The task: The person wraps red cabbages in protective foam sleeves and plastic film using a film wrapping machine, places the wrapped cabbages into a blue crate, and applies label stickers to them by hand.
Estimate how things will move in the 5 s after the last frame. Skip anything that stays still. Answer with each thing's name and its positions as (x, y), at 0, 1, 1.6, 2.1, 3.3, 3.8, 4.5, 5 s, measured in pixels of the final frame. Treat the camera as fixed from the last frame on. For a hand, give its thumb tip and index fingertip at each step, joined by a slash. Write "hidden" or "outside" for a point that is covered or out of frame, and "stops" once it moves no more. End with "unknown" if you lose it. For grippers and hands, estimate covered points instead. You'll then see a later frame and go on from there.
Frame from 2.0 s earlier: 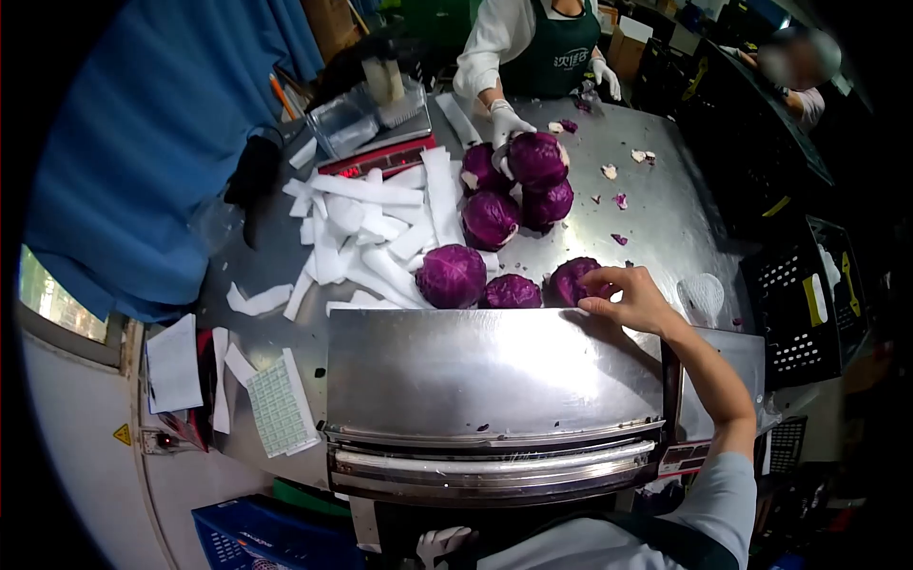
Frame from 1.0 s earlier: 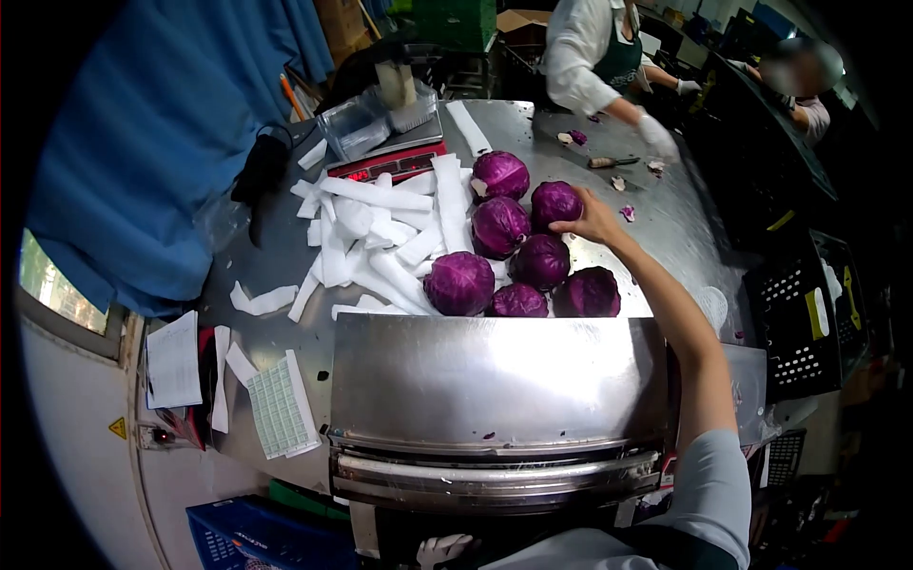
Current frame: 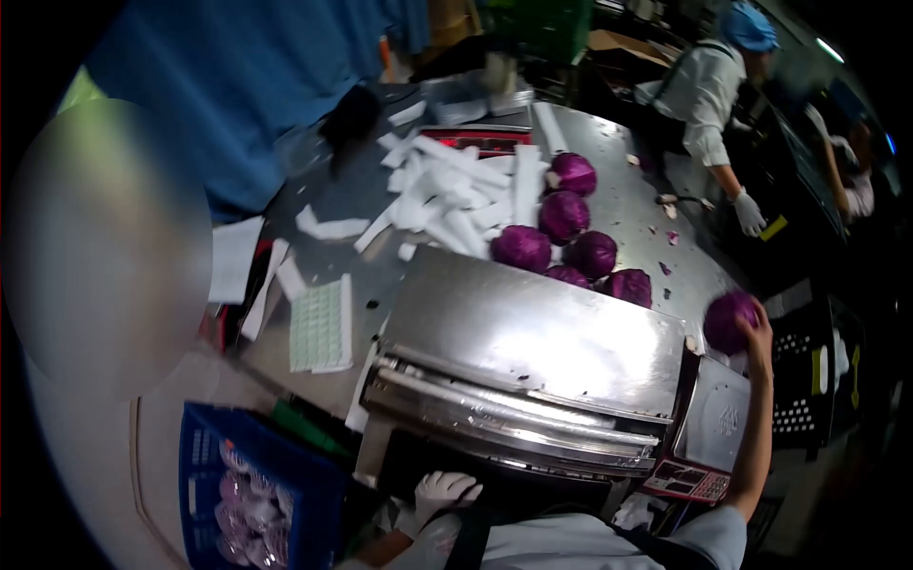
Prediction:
red cabbage: (730, 322) (725, 416) (727, 419) (728, 420) (728, 420) (728, 420) (709, 405) (679, 528)
white foam net sleeve: (330, 227) (331, 225) (324, 233) (585, 520) (652, 555) (668, 509) (710, 407) (655, 553)
left hand: (479, 485)/(471, 480) (357, 242)/(357, 231) (345, 226)/(349, 211) (585, 499)/(611, 456) (677, 526)/(677, 503) (697, 466)/(701, 460) (711, 376)/(698, 379) (689, 529)/(696, 499)
right hand: (737, 318)/(746, 298) (723, 412)/(757, 384) (722, 430)/(752, 402) (629, 516)/(653, 506) (668, 525)/(671, 522) (699, 523)/(707, 506) (744, 429)/(722, 422) (736, 541)/(710, 507)

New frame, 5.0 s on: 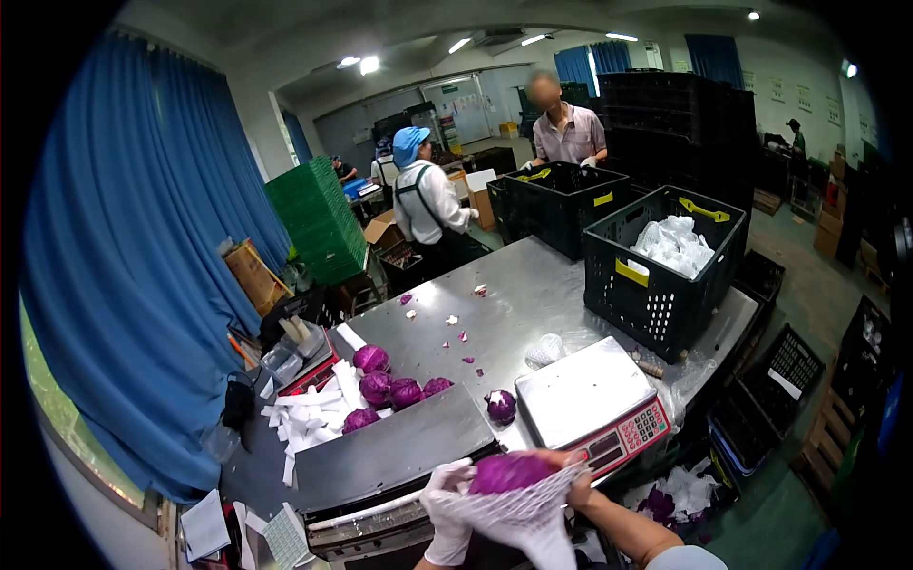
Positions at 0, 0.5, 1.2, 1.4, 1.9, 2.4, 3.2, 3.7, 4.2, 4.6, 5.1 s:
red cabbage: (511, 484) (373, 564) (343, 519) (338, 478) (375, 451) (373, 463) (371, 449) (407, 559) outside (452, 565) outside
white foam net sleeve: (516, 513) outside (345, 515) (335, 478) (372, 453) (373, 466) (371, 449) (407, 559) outside (453, 565) outside
piece of clear plastic film: hidden hidden hidden hidden hidden (399, 501) (369, 452) (411, 553) (428, 568) (452, 565) outside
left hand: (463, 475)/(473, 458) (345, 550)/(371, 531) (293, 512)/(313, 496) (297, 479)/(310, 466) (318, 468)/(320, 457) (355, 524)/(360, 518) (370, 482)/(352, 441) (388, 558)/(394, 565) outside (410, 553)/(406, 563) (479, 561)/(506, 558)
right hand: (578, 447)/(518, 453) (424, 563)/(416, 564) (386, 499)/(387, 492) (348, 472)/(347, 431) (389, 456)/(386, 423) (451, 497)/(446, 494) (386, 475)/(381, 420) (406, 542)/(429, 542) outside (487, 537)/(495, 536) (438, 529)/(461, 525)

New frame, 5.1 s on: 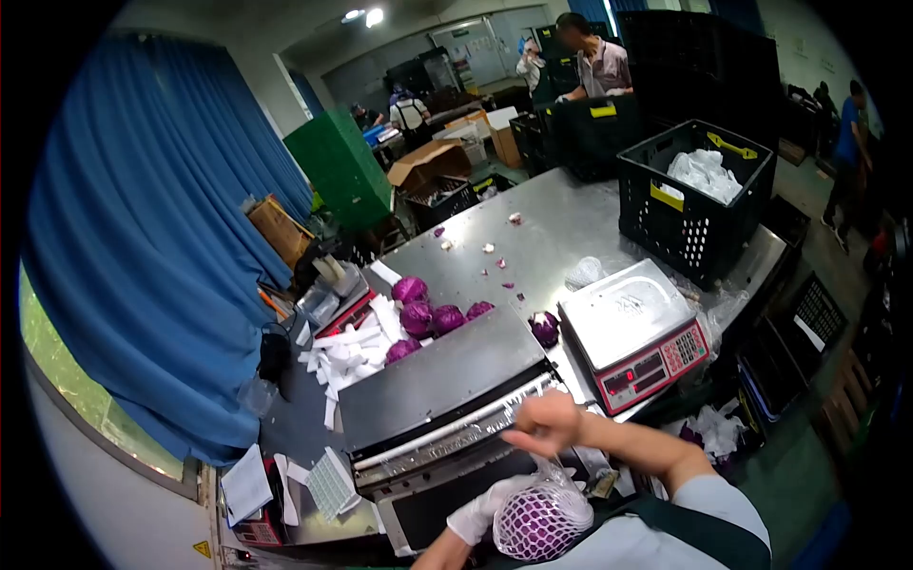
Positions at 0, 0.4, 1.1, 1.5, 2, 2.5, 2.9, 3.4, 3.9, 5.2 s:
red cabbage: (541, 523) (601, 505) (642, 321) (633, 305) (628, 316) (394, 564) outside outside outside hidden
white foam net sleeve: (541, 523) (601, 505) (642, 321) (633, 305) (628, 316) (394, 564) outside outside outside hidden
piece of clear plastic film: (542, 516) (601, 505) (642, 320) (633, 305) (628, 316) (394, 564) outside outside outside hidden
left hand: (536, 484)/(562, 481) (574, 495)/(586, 487) (636, 322)/(623, 313) (619, 310)/(592, 295) (640, 315)/(618, 300) outside/(369, 564) outside outside outside (449, 500)/(450, 500)
right hand: (504, 443)/(527, 437) (559, 511)/(539, 511) (663, 311)/(655, 293) (655, 298)/(656, 269) (636, 300)/(638, 292) (525, 478)/(516, 473) (461, 558)/(457, 557) outside/(441, 568) (449, 544)/(449, 540) (401, 324)/(412, 298)

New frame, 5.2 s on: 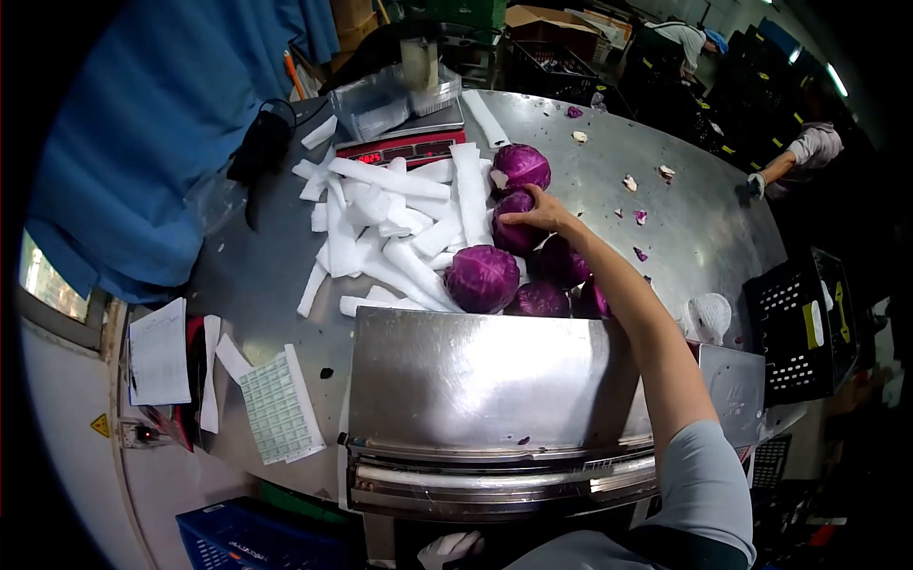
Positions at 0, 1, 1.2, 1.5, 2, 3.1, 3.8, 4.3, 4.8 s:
red cabbage: (519, 224) (690, 269) (747, 343) (747, 393) (732, 395) (740, 401) stops
white foam net sleeve: (210, 373) (210, 373) (210, 373) (210, 373) (211, 353) (228, 362) (611, 565) (702, 553) (722, 497)
left hand: (477, 538)/(474, 532) (477, 538)/(473, 537) (476, 542)/(471, 540) (441, 555)/(440, 553) (215, 382)/(200, 371) (223, 380)/(219, 365) outside/(614, 569) (701, 540)/(699, 519) (746, 501)/(740, 487)
right hand: (505, 222)/(528, 186) (725, 266)/(702, 250) (773, 341)/(757, 324) (759, 398)/(762, 382) (741, 394)/(762, 381) (756, 403)/(775, 391) (696, 561)/(712, 538) (725, 520)/(725, 519) (740, 474)/(740, 467)

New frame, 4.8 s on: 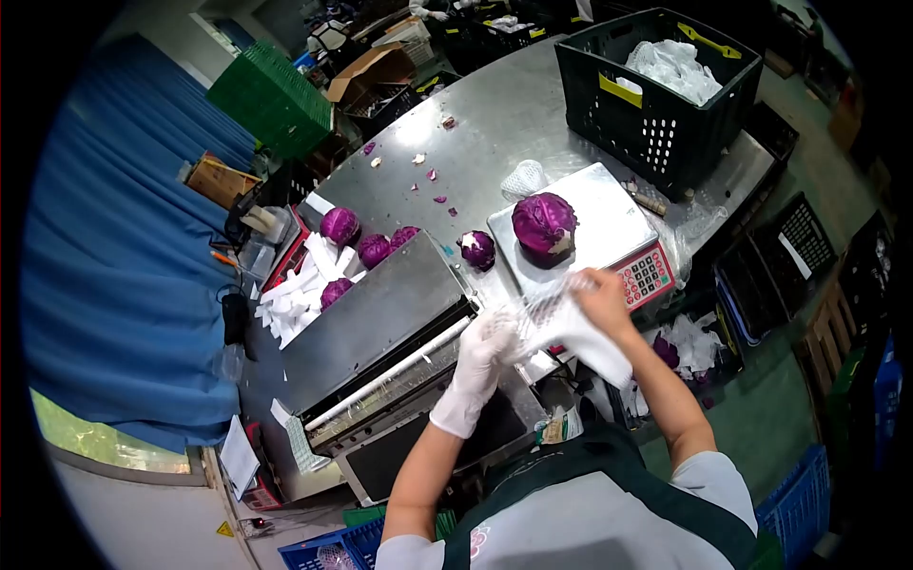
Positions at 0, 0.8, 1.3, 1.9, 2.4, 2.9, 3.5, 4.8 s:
red cabbage: (544, 225) (530, 286) (402, 438) (298, 382) (338, 325) (349, 326) (349, 326) (418, 463)
white foam net sleeve: (568, 325) (552, 318) (407, 433) (298, 378) (336, 329) (349, 326) (349, 326) (418, 463)
piece of clear plastic film: hidden hidden hidden hidden hidden (377, 388) (298, 341) (413, 455)
left hand: (502, 317)/(508, 307) (462, 286)/(472, 274) (384, 425)/(410, 407) (275, 391)/(282, 375) (296, 360)/(305, 353) (352, 406)/(354, 398) (263, 361)/(263, 345) (381, 456)/(416, 460)
right hand: (573, 289)/(570, 283) (590, 270)/(547, 262) (383, 371)/(383, 392) (304, 386)/(304, 342) (339, 293)/(368, 302) (418, 366)/(409, 361) (324, 292)/(321, 282) (437, 455)/(459, 461)

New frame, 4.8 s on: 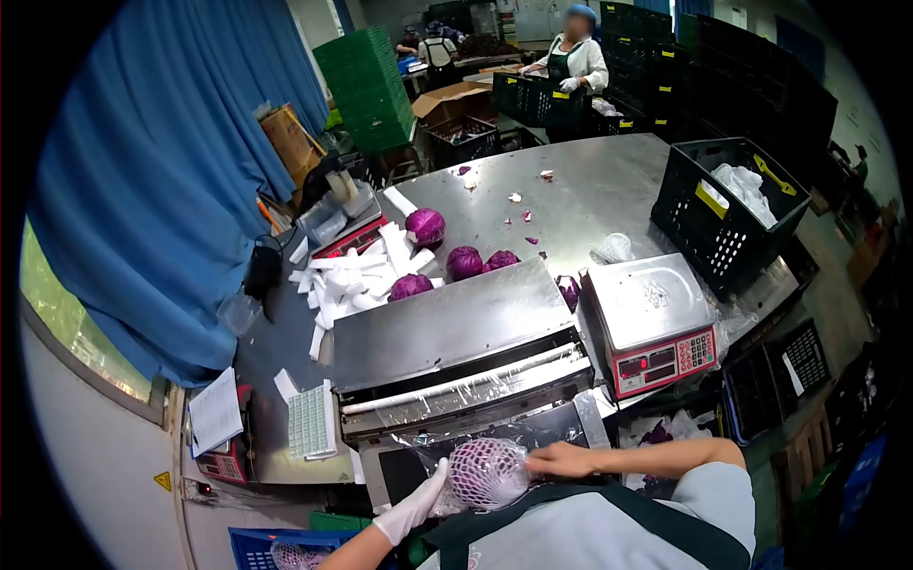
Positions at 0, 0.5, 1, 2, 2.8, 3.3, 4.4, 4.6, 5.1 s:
red cabbage: (486, 473) (497, 473) (485, 463) (508, 507) (539, 505) (433, 517) outside outside outside
white foam net sleeve: (486, 473) (497, 473) (485, 463) (508, 507) (539, 505) (433, 517) outside outside outside
piece of clear plastic film: (484, 463) (486, 467) (477, 463) (507, 505) (540, 505) (433, 518) outside outside outside
left hand: (445, 458)/(474, 472) (471, 491)/(464, 495) (446, 481)/(470, 504) (489, 454)/(518, 445) (481, 471)/(500, 467) (384, 546)/(400, 511) outside outside outside
right hand: (524, 464)/(529, 477) (549, 451)/(551, 429) (522, 447)/(535, 450) (499, 444)/(522, 448) (517, 493)/(516, 512) (424, 456)/(418, 479) (379, 559)/(388, 560) (386, 562)/(394, 562) (413, 553)/(422, 553)

